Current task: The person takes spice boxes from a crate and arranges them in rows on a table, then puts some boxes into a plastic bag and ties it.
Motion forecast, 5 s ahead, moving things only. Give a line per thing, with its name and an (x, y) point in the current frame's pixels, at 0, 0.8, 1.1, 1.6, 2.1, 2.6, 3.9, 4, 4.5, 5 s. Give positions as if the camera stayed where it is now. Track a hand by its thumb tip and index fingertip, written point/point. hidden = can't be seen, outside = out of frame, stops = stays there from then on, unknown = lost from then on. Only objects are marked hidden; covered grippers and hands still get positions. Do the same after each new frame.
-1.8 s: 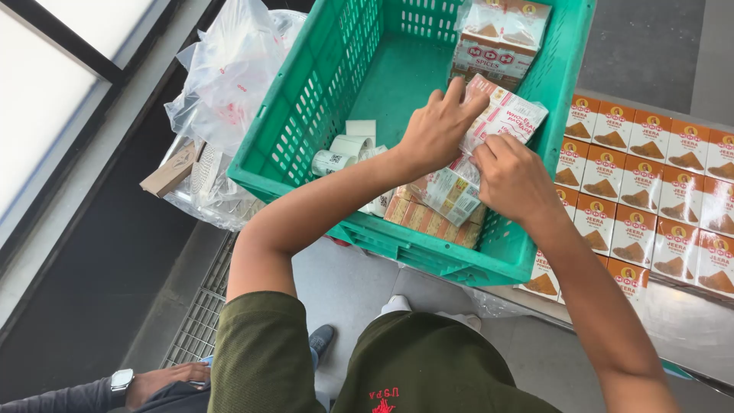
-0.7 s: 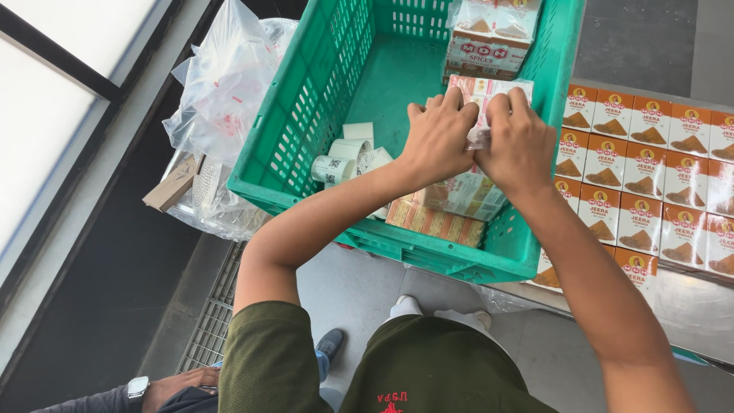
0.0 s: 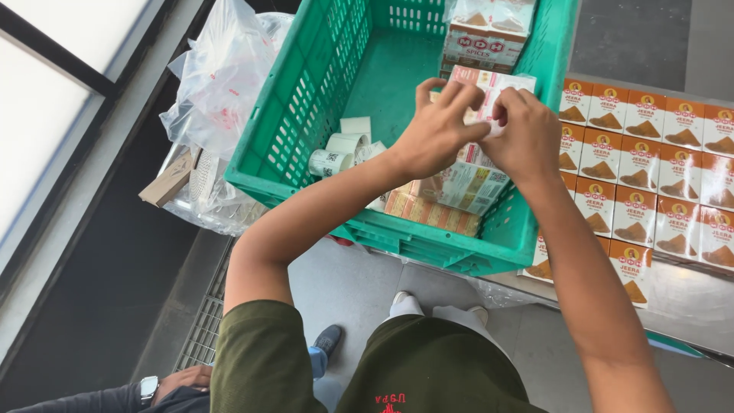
plastic-wrapped bundle of spice boxes: (476, 138) (472, 129) (474, 128) (477, 126) (478, 129) (481, 138) (459, 171) (458, 167) (463, 164) (473, 135)
orange and white jeera powder box: hidden hidden hidden hidden hidden hidden (456, 201) (455, 196) (459, 194) (470, 150)
orange and white jeera powder box: hidden hidden hidden hidden hidden hidden (463, 148) (459, 144) (472, 137) (480, 98)
left hand: (463, 135)/(481, 130) (465, 142)/(463, 133) (466, 164)/(470, 120) (467, 166)/(458, 143) (460, 164)/(442, 152) (460, 187)/(450, 164) (462, 114)/(457, 109) (462, 122)/(447, 115) (444, 101)/(431, 102) (447, 97)/(462, 72)
right hand: (484, 131)/(499, 120) (492, 117)/(505, 110) (495, 120)/(508, 113) (503, 109)/(510, 112) (495, 108)/(509, 110) (491, 170)/(496, 163) (473, 139)/(476, 128) (468, 134)/(476, 123) (507, 128)/(511, 124) (506, 127)/(512, 117)

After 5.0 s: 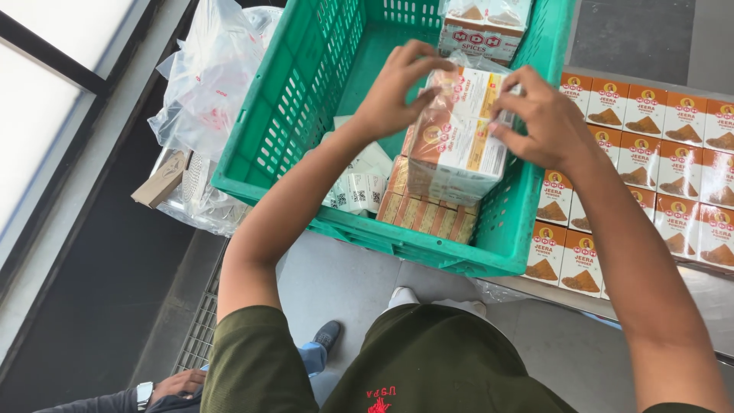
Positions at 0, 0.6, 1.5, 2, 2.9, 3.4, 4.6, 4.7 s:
left hand: (435, 93)/(449, 68) (458, 131)/(458, 126) (438, 161)/(439, 152) (393, 165)/(406, 164) (397, 128)/(396, 125) (460, 68)/(452, 45) (426, 85)/(416, 85) (427, 90)/(416, 88)
right hand: (494, 124)/(502, 113) (487, 138)/(482, 131) (468, 178)/(472, 163) (515, 183)/(509, 178) (509, 185)/(500, 174) (491, 79)/(502, 78) (498, 81)/(510, 90) (500, 79)/(510, 86)

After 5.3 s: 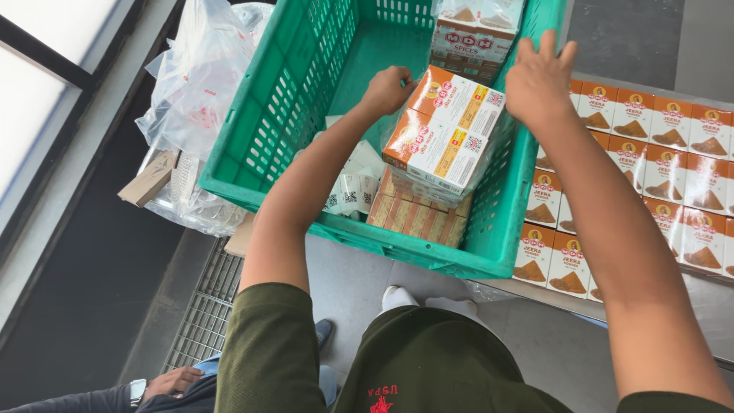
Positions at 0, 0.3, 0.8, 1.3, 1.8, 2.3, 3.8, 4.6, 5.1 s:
plastic-wrapped bundle of spice boxes: (443, 135) (444, 136) (438, 138) (434, 144) (462, 155) stops
orange and white jeera powder box: (435, 149) (435, 150) (431, 150) (424, 151) (441, 129) (459, 130) (632, 271) (633, 264) (674, 298)
left hand: (417, 86)/(406, 88) (418, 86)/(409, 91) (415, 70)/(393, 84) (406, 80)/(394, 83) (416, 148)/(432, 113) (439, 160)/(443, 117) (609, 299)/(607, 271) (596, 297)/(610, 273) (608, 293)/(621, 276)
right hand: (524, 85)/(524, 79) (518, 87)/(511, 88) (470, 118)/(486, 89) (437, 191)/(442, 147) (464, 138)/(458, 120) (472, 153)/(500, 120) (618, 284)/(619, 282) (612, 276)/(615, 275) (654, 266)/(663, 264)

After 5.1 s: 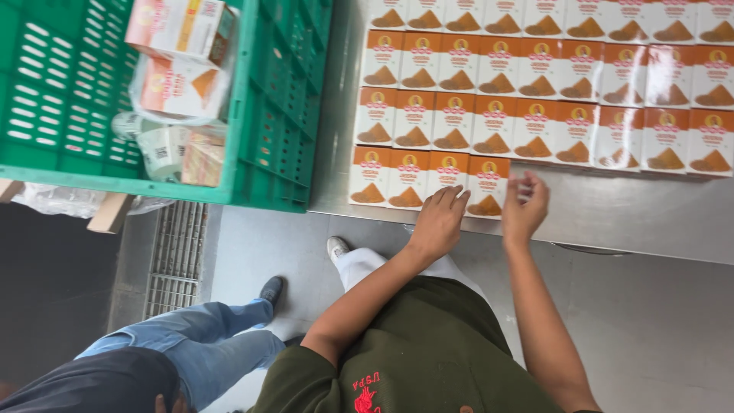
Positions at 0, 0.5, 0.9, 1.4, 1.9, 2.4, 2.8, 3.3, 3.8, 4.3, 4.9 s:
orange and white jeera powder box: (178, 25) (178, 25) (196, 61) (223, 57) (184, 39) (385, 79) (513, 122) (553, 189) (542, 196) (540, 193) (576, 216)
left hand: (457, 213)/(466, 192) (328, 217)/(320, 191) (165, 171)/(135, 142) (182, 159)/(163, 134) (195, 161)/(166, 130) (386, 152)/(339, 100) (506, 166)/(476, 129) (537, 230)/(525, 186) (514, 236)/(519, 202) (507, 234)/(515, 198) (527, 198)/(519, 176)
right hand: (512, 177)/(524, 173) (346, 116)/(356, 108) (209, 87)/(206, 34) (237, 98)/(231, 26) (195, 66)/(210, 14) (463, 76)/(422, 62) (565, 129)/(548, 115) (561, 197)/(566, 189) (547, 201)/(553, 196) (542, 198)/(548, 193) (534, 169)/(552, 160)

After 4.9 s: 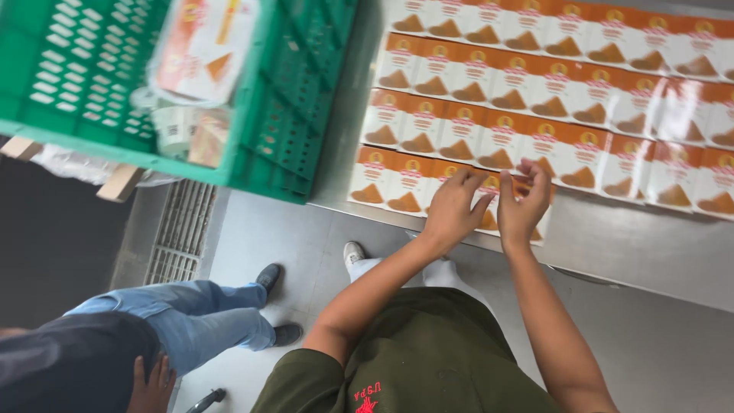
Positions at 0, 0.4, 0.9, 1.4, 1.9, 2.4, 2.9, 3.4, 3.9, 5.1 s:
plastic-wrapped bundle of spice boxes: (204, 48) (204, 48) (237, 54) (247, 43) (249, 40) (250, 38) (255, 38) (254, 40) (240, 41) (235, 55)
orange and white jeera powder box: (197, 69) (197, 69) (197, 69) (197, 69) (197, 69) (197, 69) (197, 69) (197, 69) (194, 51) (148, 19)
left hand: (491, 197)/(485, 175) (321, 106)/(297, 75) (182, 37)/(170, 23) (184, 45)/(187, 39) (192, 51)/(178, 39) (198, 47)/(183, 40) (190, 58)/(186, 58) (202, 68)/(200, 67) (205, 48)/(192, 20) (179, 17)/(172, 12)
right hand: (505, 171)/(522, 164) (341, 55)/(351, 36) (191, 47)/(191, 28) (222, 84)/(218, 37) (223, 75)/(224, 44) (219, 63)/(225, 51) (216, 65)/(229, 56) (210, 56)/(224, 58) (202, 47)/(204, 45) (161, 25)/outside

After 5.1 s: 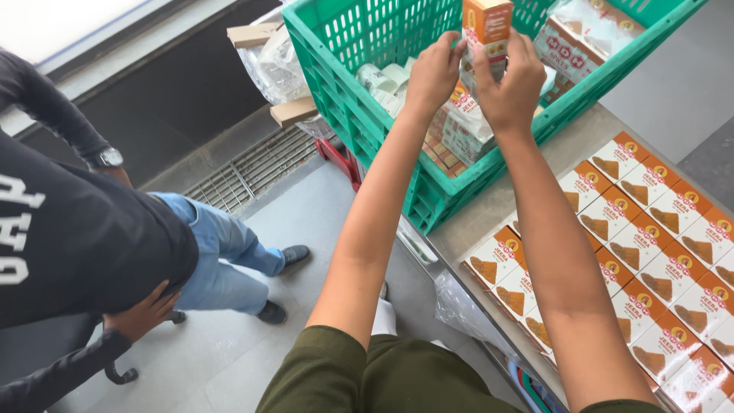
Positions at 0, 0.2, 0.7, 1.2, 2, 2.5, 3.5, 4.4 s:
orange and white jeera powder box: (486, 44) (507, 38) (530, 53) (608, 180) outside outside (636, 402) outside
left hand: (462, 42)/(457, 35) (474, 32)/(475, 34) (493, 46)/(498, 41) (571, 172)/(592, 175) (628, 410)/(630, 390) outside/(605, 412) (569, 402)/(593, 402) (548, 160)/(559, 138)
right hand: (477, 49)/(495, 23) (516, 29)/(516, 20) (568, 53)/(557, 36) (616, 202)/(632, 170) outside outside (619, 403)/(637, 412) (582, 161)/(601, 163)

